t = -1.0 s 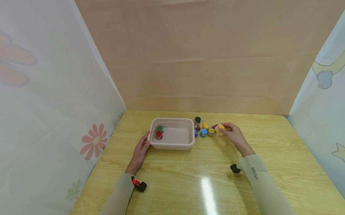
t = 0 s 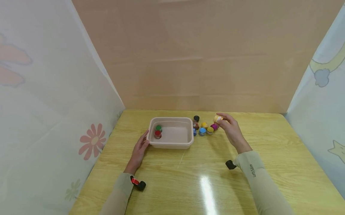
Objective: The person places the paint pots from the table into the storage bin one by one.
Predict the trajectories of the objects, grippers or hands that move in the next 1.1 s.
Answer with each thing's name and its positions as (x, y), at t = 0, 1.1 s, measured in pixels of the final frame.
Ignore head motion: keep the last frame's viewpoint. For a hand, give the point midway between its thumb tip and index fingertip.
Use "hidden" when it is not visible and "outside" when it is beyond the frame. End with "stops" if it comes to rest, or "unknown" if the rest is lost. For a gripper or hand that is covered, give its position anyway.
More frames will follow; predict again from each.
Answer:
right hand: (220, 117) (212, 116)

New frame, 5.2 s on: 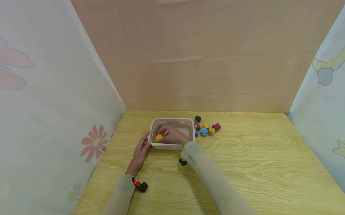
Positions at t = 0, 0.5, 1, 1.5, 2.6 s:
right hand: (160, 139) (159, 141) (160, 142) (160, 141) (167, 135)

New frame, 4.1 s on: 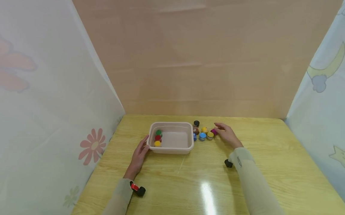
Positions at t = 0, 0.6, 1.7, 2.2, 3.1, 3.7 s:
magenta paint pot: (215, 131) (215, 132) (217, 131) (218, 129) (214, 124) (205, 123)
right hand: (219, 126) (218, 132) (220, 132) (221, 130) (217, 124) (208, 123)

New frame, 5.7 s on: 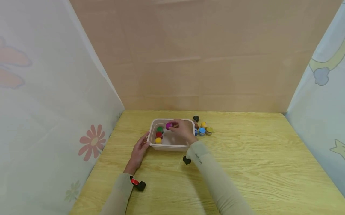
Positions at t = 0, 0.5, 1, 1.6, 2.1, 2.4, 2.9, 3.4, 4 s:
right hand: (170, 126) (167, 130) (167, 132) (168, 133) (168, 131) (169, 131) (169, 130) (173, 125) (201, 120)

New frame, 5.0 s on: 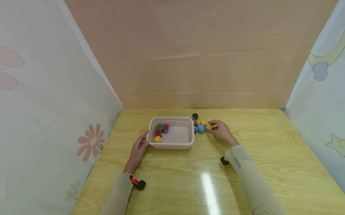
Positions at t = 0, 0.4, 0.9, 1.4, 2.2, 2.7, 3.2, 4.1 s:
ochre paint pot: (209, 128) (209, 128) (209, 128) (212, 123) (213, 112) (214, 113) (205, 114) (191, 119)
right hand: (211, 127) (211, 128) (211, 128) (213, 122) (214, 112) (213, 111) (206, 113) (193, 117)

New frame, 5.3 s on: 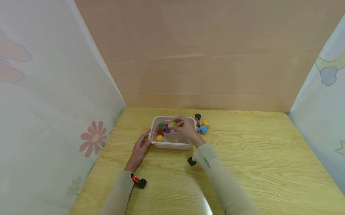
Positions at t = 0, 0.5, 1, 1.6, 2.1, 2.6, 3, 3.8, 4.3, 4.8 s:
ochre paint pot: (172, 125) (170, 129) (169, 133) stops
right hand: (173, 125) (170, 130) (169, 134) (168, 136) (169, 135) (170, 134) (170, 134) (180, 125) (206, 115) (210, 122)

